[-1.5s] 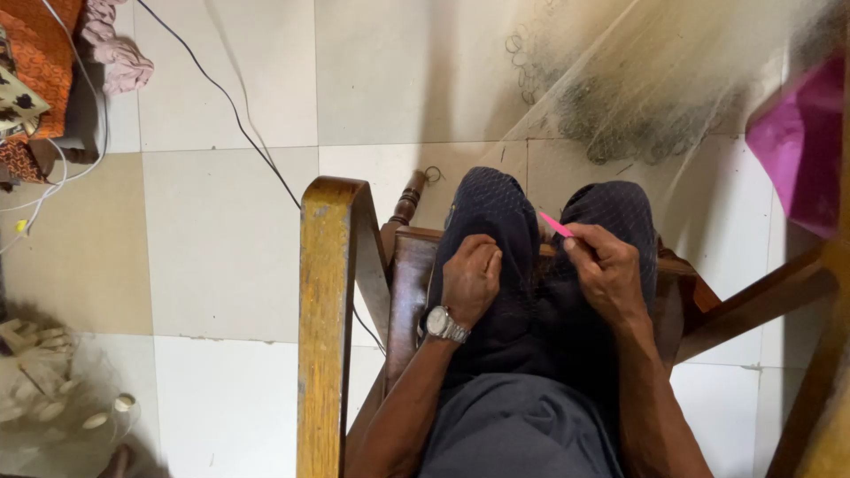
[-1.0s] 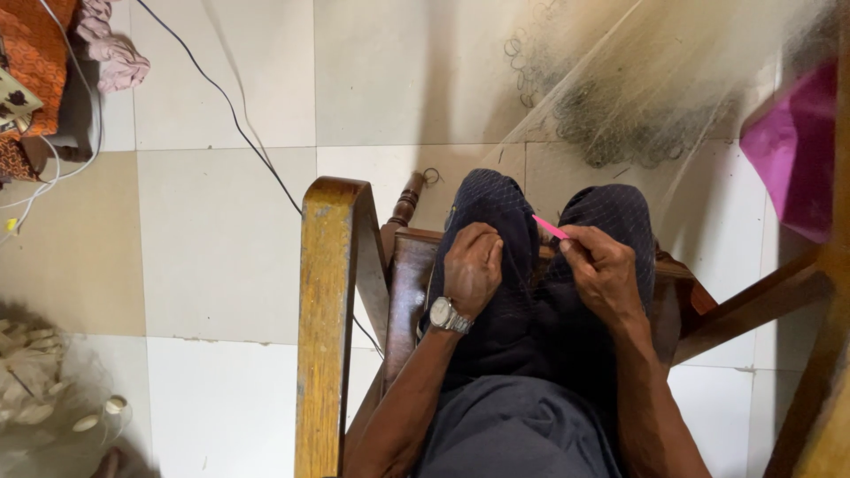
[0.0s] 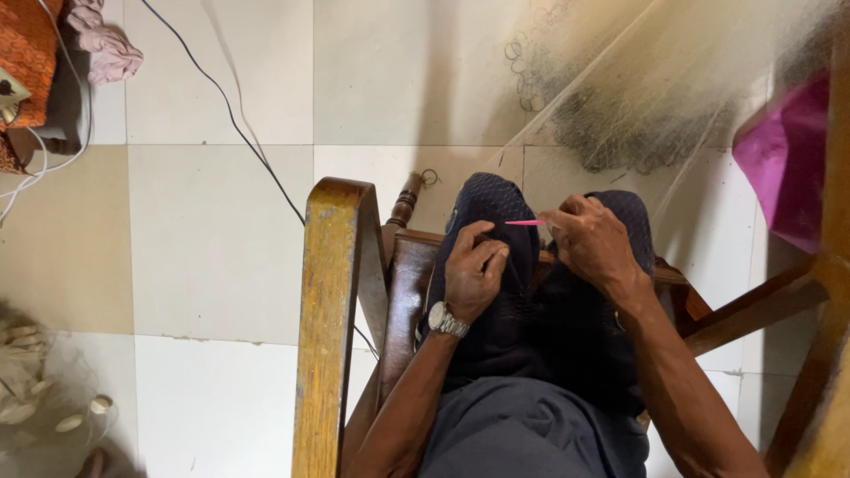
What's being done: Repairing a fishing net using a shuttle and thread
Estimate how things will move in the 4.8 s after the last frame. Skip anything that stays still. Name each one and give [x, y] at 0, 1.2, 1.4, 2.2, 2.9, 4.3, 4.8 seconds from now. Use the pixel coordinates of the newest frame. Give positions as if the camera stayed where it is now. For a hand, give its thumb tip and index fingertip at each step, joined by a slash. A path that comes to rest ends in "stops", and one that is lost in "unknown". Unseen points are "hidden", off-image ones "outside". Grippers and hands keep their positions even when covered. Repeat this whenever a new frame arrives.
pink netting shuttle: [534, 223] [402, 302] [391, 338] [389, 375] [470, 342] [440, 439] [440, 450]
translucent fishing net with metal rings: [637, 88] [621, 93] [633, 97] [626, 96] [624, 90] [610, 94] [611, 95]
left hand: [503, 246]/[506, 247] [431, 275]/[435, 267] [483, 265]/[489, 261] [505, 239]/[503, 237] [504, 243]/[506, 243] stops
right hand: [555, 227]/[548, 227] [419, 291]/[418, 291] [411, 325]/[398, 325] [413, 357]/[399, 357] [478, 341]/[471, 331] [453, 423]/[446, 418] [451, 432]/[446, 430]

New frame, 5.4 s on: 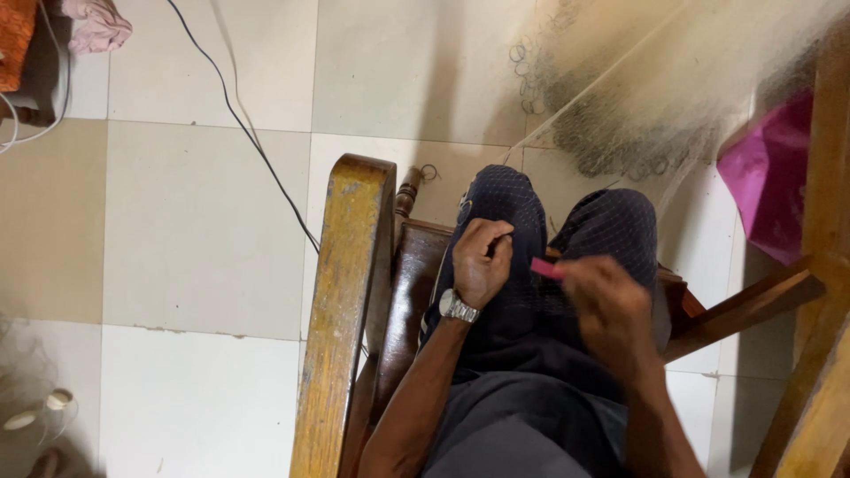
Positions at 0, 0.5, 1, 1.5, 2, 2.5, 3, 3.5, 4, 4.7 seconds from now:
pink netting shuttle: [549, 270] [546, 229] [550, 211] [565, 216] [565, 222] [542, 224] [528, 224] [533, 229] [511, 233] [476, 270]
left hand: [506, 234]/[512, 228] [500, 230]/[506, 230] [496, 230]/[502, 230] [533, 242]/[539, 238] [512, 229]/[515, 226] [497, 235]/[500, 238] [491, 238]/[496, 240] [490, 238]/[497, 241] [495, 241]/[499, 249] [507, 244]/[491, 251]
right hand: [568, 279]/[556, 274] [563, 233]/[561, 233] [516, 212]/[510, 214] [529, 223]/[528, 223] [527, 228]/[525, 232] [529, 233]/[522, 243] [551, 231]/[537, 222] [556, 229]/[548, 230] [525, 230]/[520, 225] [459, 282]/[457, 283]

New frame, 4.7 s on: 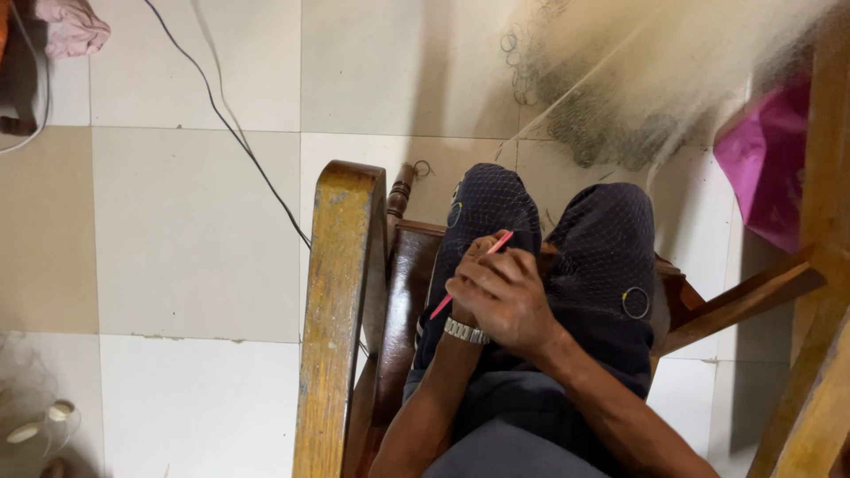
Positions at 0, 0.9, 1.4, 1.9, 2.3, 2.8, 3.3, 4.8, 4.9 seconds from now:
pink netting shuttle: [470, 275] [406, 361] [352, 375] [340, 385] [333, 385] [399, 301] [530, 260] [456, 127] [491, 150]
translucent fishing net with metal rings: [635, 82] [629, 82] [616, 79] [612, 82] [598, 82] [601, 79] [607, 87] [608, 79] [610, 76]
left hand: [501, 247]/[486, 255] [488, 254]/[487, 245] [497, 256]/[490, 245] [500, 257]/[493, 247] [501, 252]/[493, 245] [498, 263]/[493, 247] [502, 247]/[491, 250] [489, 244]/[487, 244] [482, 238]/[486, 247]
right hand: [453, 288]/[452, 288] [426, 342]/[411, 342] [380, 358]/[362, 359] [368, 367]/[352, 367] [358, 366]/[342, 367] [431, 300]/[418, 293] [548, 270]/[541, 260] [472, 140]/[458, 135] [511, 159]/[500, 153]

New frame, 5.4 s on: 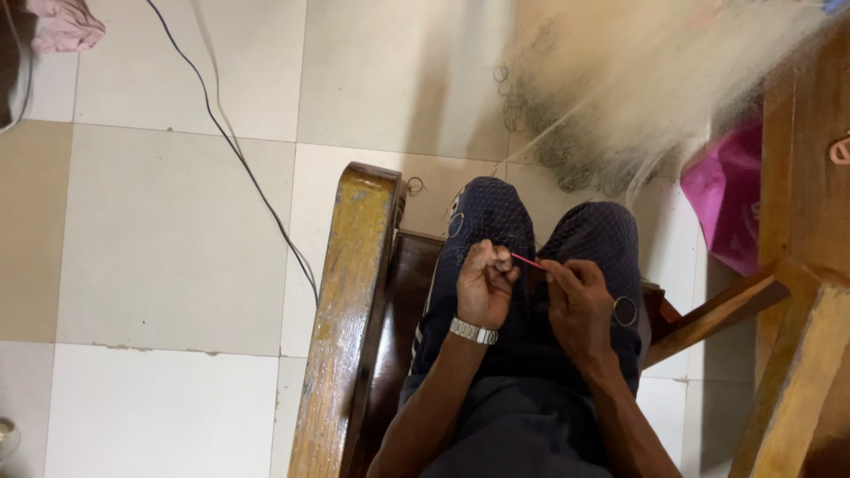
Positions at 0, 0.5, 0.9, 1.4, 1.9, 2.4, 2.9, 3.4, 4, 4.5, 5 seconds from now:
pink netting shuttle: [534, 264] [525, 260] [526, 256] [493, 239] [430, 267] [409, 396] [397, 430] [390, 440] [377, 451] [349, 400] [313, 346]
left hand: [484, 241]/[491, 258] [486, 244]/[493, 260] [486, 243]/[494, 259] [490, 242]/[493, 256] [468, 245]/[474, 244] [482, 249]/[493, 261] [485, 250]/[490, 262] [484, 250]/[488, 262] [485, 250]/[490, 263] [504, 276]/[490, 260] [490, 254]/[488, 263]
right hand: [551, 274]/[543, 264] [544, 268]/[537, 260] [550, 258]/[544, 252] [505, 256]/[505, 234] [453, 267]/[446, 260] [435, 384]/[421, 380] [421, 413]/[408, 408] [410, 417]/[400, 416] [403, 427]/[390, 425] [365, 384]/[366, 382] [346, 336]/[331, 337]

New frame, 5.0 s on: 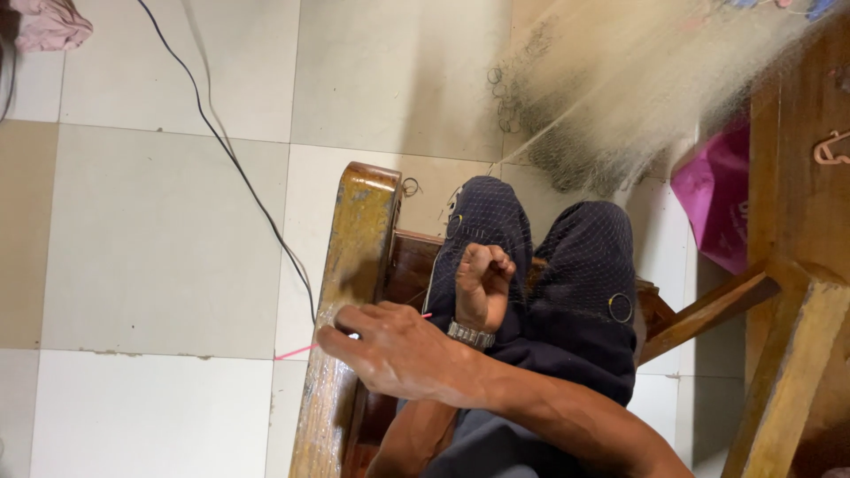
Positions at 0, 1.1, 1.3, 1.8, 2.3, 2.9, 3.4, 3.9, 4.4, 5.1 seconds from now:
pink netting shuttle: [313, 348] [549, 253] [541, 251] [509, 250] [428, 361] [407, 434] [399, 437] [414, 398] [389, 363] [392, 349]
left hand: [487, 254]/[485, 263] [491, 245]/[493, 263] [489, 246]/[492, 263] [485, 248]/[490, 264] [491, 249]/[493, 261] [479, 250]/[491, 264] [485, 253]/[489, 263] [503, 265]/[489, 252] [487, 254]/[494, 245] [497, 253]/[499, 247]
right hand: [347, 338]/[331, 339] [561, 250]/[553, 253] [550, 248]/[544, 249] [514, 255]/[506, 241] [462, 343]/[450, 332] [434, 412]/[426, 423] [423, 420]/[412, 426] [431, 400]/[430, 400] [429, 376]/[390, 363] [443, 325]/[400, 326]

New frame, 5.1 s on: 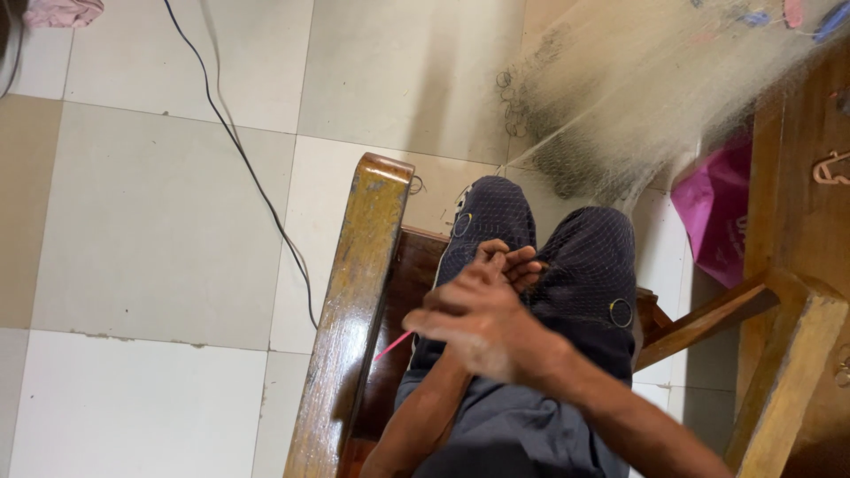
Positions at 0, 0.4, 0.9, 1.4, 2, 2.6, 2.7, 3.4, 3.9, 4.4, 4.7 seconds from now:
pink netting shuttle: [400, 341] [544, 217] [549, 218] [532, 237] [500, 285] [640, 391] [705, 362] [614, 336] [635, 296] [628, 295] [655, 287]
translucent fishing net with metal rings: [619, 101] [613, 101] [611, 99] [615, 99] [616, 96] [625, 95] [631, 94] [654, 106] [663, 102] [674, 110] [673, 109]
left hand: [502, 254]/[504, 248] [501, 254]/[505, 251] [502, 254]/[506, 251] [502, 255]/[507, 253] [504, 250]/[508, 245] [501, 259]/[506, 250] [500, 258]/[504, 252] [539, 284]/[537, 271] [493, 252]/[497, 246] [495, 259]/[499, 260] [497, 250]/[495, 229]
right hand: [451, 320]/[409, 318] [546, 217]/[534, 222] [553, 222]/[538, 221] [544, 238]/[527, 236] [505, 276]/[495, 264] [597, 383]/[587, 369] [678, 371]/[655, 355] [609, 341]/[602, 337] [634, 315]/[624, 306] [629, 313]/[617, 308] [651, 304]/[642, 299]

